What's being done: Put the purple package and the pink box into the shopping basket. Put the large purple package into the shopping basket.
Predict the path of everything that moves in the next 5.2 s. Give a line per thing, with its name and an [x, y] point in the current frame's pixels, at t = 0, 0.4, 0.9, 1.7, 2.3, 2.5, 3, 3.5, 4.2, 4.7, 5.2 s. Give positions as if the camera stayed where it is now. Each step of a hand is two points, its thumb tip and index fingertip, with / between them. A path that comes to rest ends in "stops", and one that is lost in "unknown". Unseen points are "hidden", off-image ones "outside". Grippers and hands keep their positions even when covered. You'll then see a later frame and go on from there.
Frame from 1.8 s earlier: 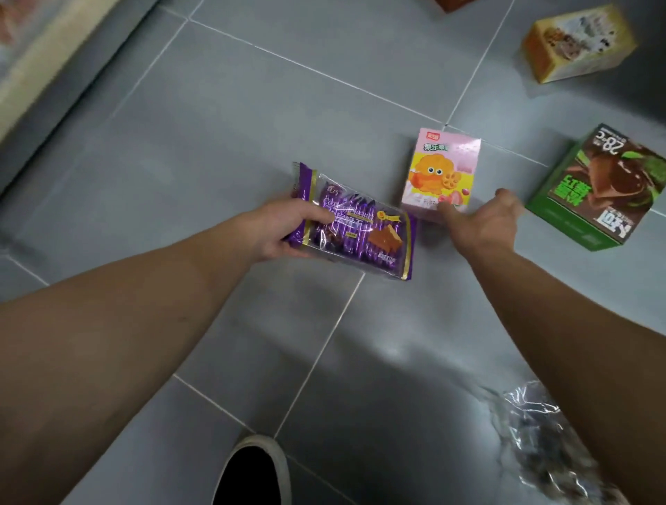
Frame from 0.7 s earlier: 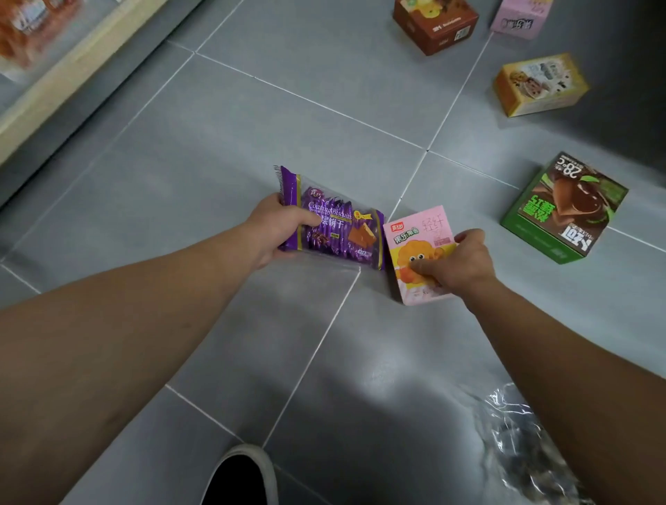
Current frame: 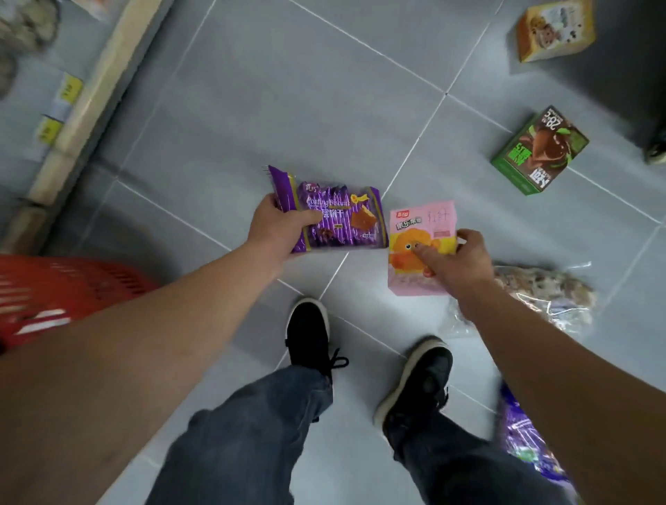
small purple biscuit package: [331, 214] [121, 268] outside outside outside outside outside outside stops
pink cartoon biscuit box: [423, 248] [371, 280] outside outside outside outside outside outside outside outside outside
left hand: [323, 216]/[304, 203] [90, 283]/[51, 246] outside outside outside outside outside outside outside outside outside
right hand: [411, 244]/[449, 235] [365, 269]/[410, 222] outside outside outside outside outside outside outside outside outside

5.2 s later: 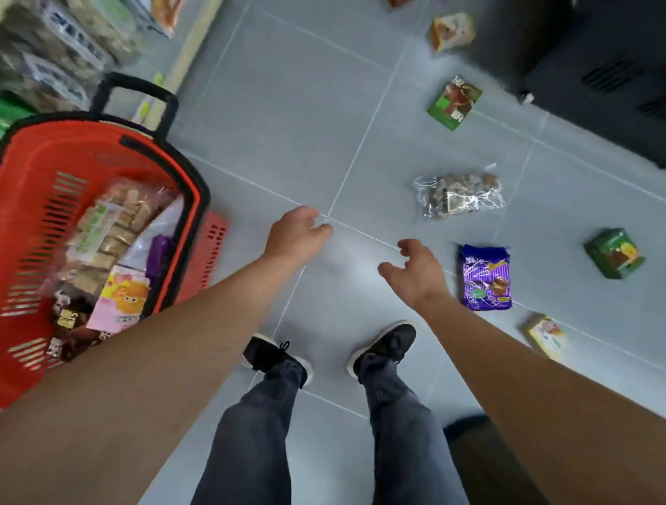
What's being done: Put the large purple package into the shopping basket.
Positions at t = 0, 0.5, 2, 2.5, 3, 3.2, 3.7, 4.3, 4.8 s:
large purple biscuit package: [486, 277] [486, 277] [480, 281] [479, 280] [492, 274] [507, 262] [536, 207] [391, 160] [101, 221]
left hand: [328, 227]/[320, 216] [482, 237]/[469, 223] [485, 259]/[480, 251] [478, 265]/[477, 259] [490, 257]/[491, 249] [505, 240]/[502, 233] [529, 186]/[517, 178] [362, 159]/[348, 151] [59, 253]/[58, 256]
right hand: [382, 262]/[398, 242] [523, 290]/[531, 284] [488, 291]/[489, 300] [488, 288]/[490, 293] [506, 285]/[506, 292] [524, 271]/[524, 280] [569, 213]/[570, 220] [420, 152]/[428, 146] [107, 202]/[129, 182]

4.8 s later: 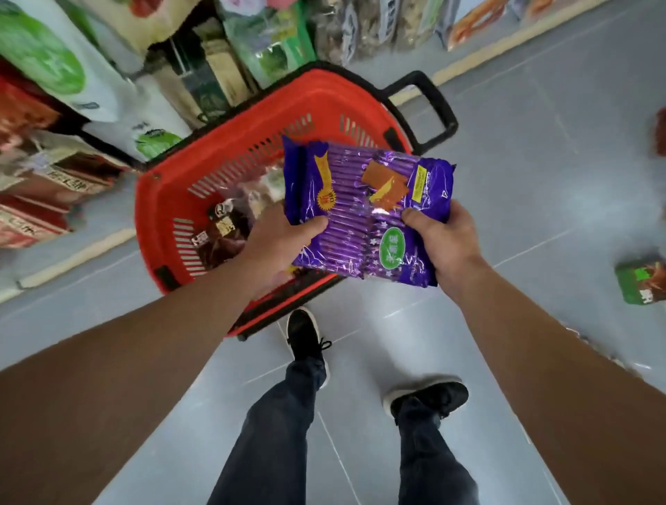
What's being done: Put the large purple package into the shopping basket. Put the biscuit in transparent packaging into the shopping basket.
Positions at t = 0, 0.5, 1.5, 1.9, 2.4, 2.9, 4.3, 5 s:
large purple biscuit package: [366, 212] [237, 212] [250, 194] stops
transparent bag of biscuits: [588, 364] [588, 364] [588, 364] [588, 364] [588, 364] [588, 364] [588, 364] [608, 352]
left hand: [327, 220]/[319, 219] [210, 226]/[202, 223] [247, 229]/[227, 201] [238, 219]/[225, 208] [349, 221]/[347, 203] [553, 332]/[543, 295] [647, 377]/[640, 354] [620, 344]/[625, 326]
right hand: [398, 211]/[415, 200] [262, 198]/[267, 191] [283, 207]/[276, 177] [285, 210]/[288, 182] [382, 257]/[398, 230] [579, 386]/[599, 367] [658, 398]/[664, 393] [649, 368]/[647, 375]

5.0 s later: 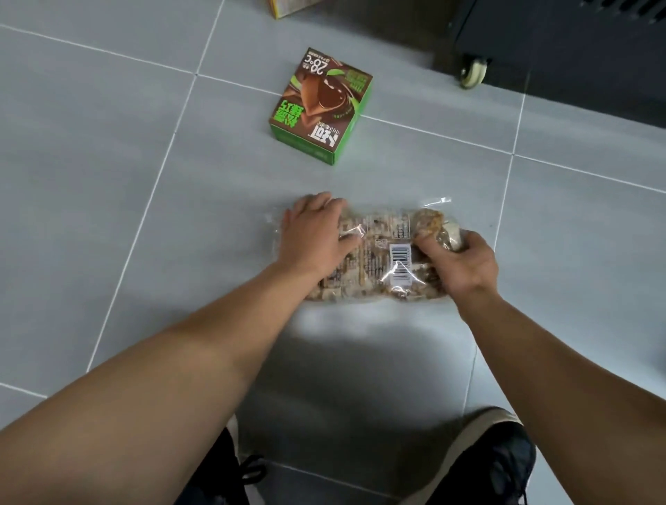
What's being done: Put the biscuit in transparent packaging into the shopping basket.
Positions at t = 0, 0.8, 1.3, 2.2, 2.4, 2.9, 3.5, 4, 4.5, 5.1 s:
transparent bag of biscuits: [373, 255] [377, 241] [309, 269] hidden hidden hidden hidden hidden hidden outside
left hand: [358, 236]/[344, 201] [324, 216]/[315, 234] [129, 214]/[149, 273] unknown
right hand: [417, 232]/[438, 237] [440, 220]/[436, 239] [436, 210]/[453, 240] unknown

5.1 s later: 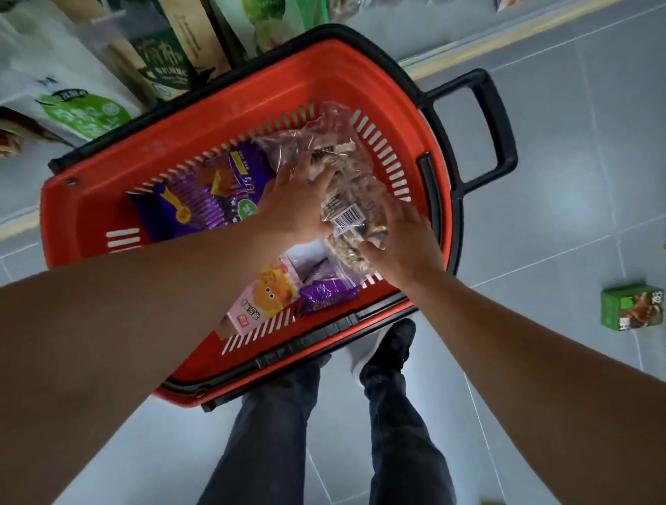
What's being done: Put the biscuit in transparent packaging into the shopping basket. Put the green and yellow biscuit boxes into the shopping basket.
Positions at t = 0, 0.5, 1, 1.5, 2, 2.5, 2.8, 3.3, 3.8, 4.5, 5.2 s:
transparent bag of biscuits: [341, 198] [326, 175] stops
green and brown biscuit box: [632, 307] [632, 307] [632, 307] [632, 307] [632, 307] [631, 307] [619, 307] [648, 289] [649, 234] [635, 230] [631, 235]
yellow biscuit box: outside outside outside outside outside outside outside outside outside [634, 257] [645, 265]
left hand: [333, 228]/[331, 161] [495, 267]/[485, 223] outside outside outside outside [647, 295]/[637, 279] [661, 289]/outside [662, 239]/[657, 224] [641, 233]/[641, 216] [637, 239]/[624, 238]
right hand: [356, 244]/[381, 188] [537, 292]/[555, 266] outside outside outside outside [654, 305]/[639, 318] outside/[662, 296] outside [651, 273]/outside [664, 271]/[660, 273]

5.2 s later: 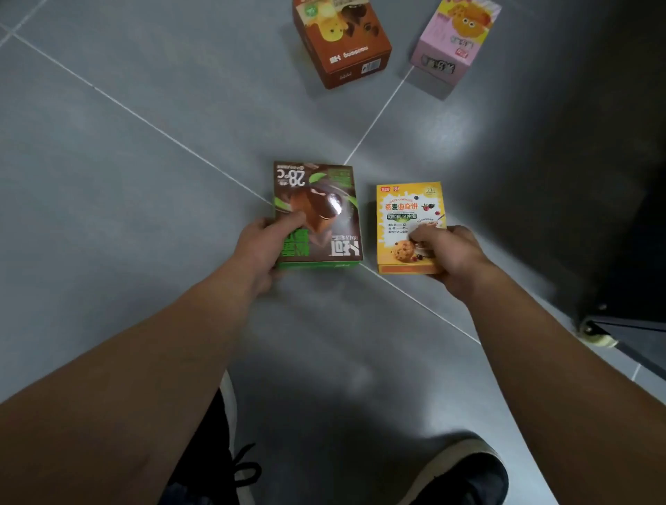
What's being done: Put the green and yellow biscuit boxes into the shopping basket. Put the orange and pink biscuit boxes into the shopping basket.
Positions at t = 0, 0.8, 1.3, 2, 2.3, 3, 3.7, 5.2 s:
yellow biscuit box: [411, 228] [128, 67] hidden hidden hidden hidden hidden hidden

